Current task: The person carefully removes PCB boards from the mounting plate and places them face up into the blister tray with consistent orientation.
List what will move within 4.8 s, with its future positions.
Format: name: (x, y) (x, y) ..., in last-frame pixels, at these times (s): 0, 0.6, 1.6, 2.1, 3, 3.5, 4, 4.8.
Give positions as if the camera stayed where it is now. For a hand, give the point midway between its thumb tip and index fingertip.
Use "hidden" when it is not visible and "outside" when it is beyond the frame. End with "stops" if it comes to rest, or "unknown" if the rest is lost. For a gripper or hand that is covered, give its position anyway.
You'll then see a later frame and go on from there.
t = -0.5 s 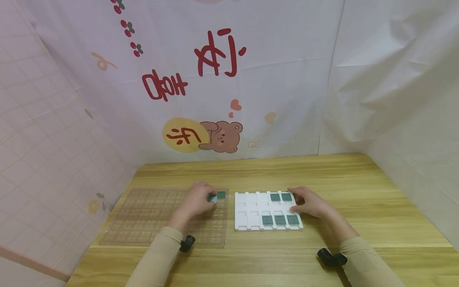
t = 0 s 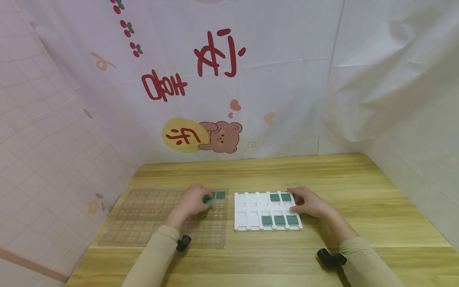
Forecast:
left hand: (210, 204) (211, 205) (211, 205) (218, 198) (239, 200) (257, 205) (267, 210) (269, 220)

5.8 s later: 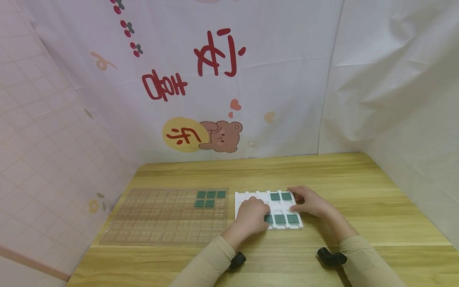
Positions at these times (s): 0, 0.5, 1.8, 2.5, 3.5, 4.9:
small green square PCB: (268, 218) (268, 219) (269, 216) (262, 206) (232, 200) (221, 201)
left hand: (267, 223) (266, 224) (269, 218) (263, 209) (233, 203) (221, 203)

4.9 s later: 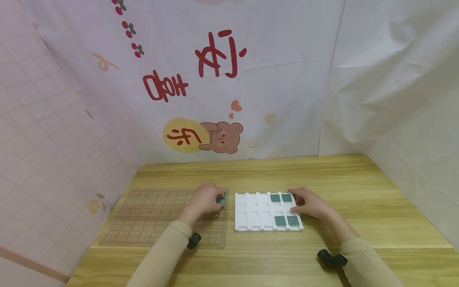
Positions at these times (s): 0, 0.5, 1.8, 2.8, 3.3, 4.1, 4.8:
left hand: (221, 204) (221, 206) (223, 204) (242, 193) (256, 197) (275, 193) (278, 194)

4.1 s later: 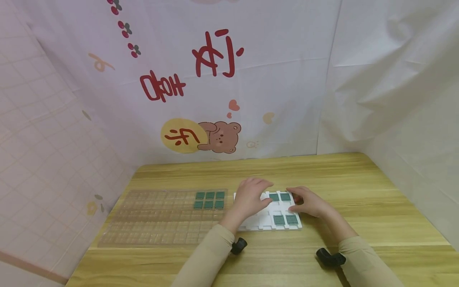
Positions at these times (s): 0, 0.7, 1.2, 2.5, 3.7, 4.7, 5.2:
left hand: (274, 193) (277, 193) (279, 196) (276, 198) (279, 197) (285, 199) (282, 203)

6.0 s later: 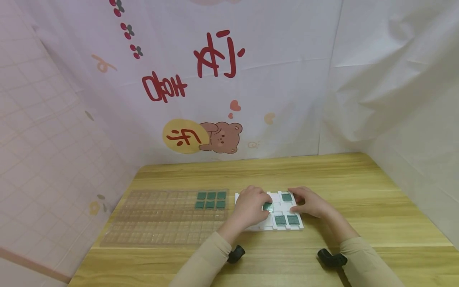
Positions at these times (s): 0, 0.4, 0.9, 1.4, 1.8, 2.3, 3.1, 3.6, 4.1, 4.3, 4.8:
small green square PCB: (268, 206) (258, 207) (243, 205) (225, 206) (213, 205) (200, 207) (197, 212) (196, 213) (197, 214) (197, 214) hidden
left hand: (270, 208) (259, 209) (245, 207) (227, 208) (216, 207) (204, 209) (198, 216) (198, 216) (198, 216) (198, 216) (205, 209)

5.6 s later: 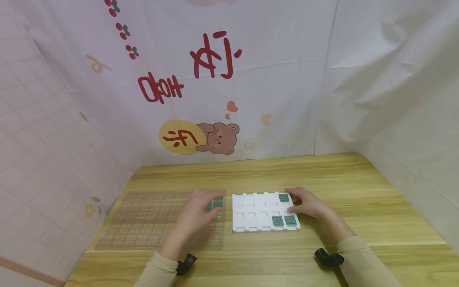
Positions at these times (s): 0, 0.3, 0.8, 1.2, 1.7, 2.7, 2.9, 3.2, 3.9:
left hand: (222, 203) (230, 205) (253, 214) (266, 217) (279, 219) (279, 224) stops

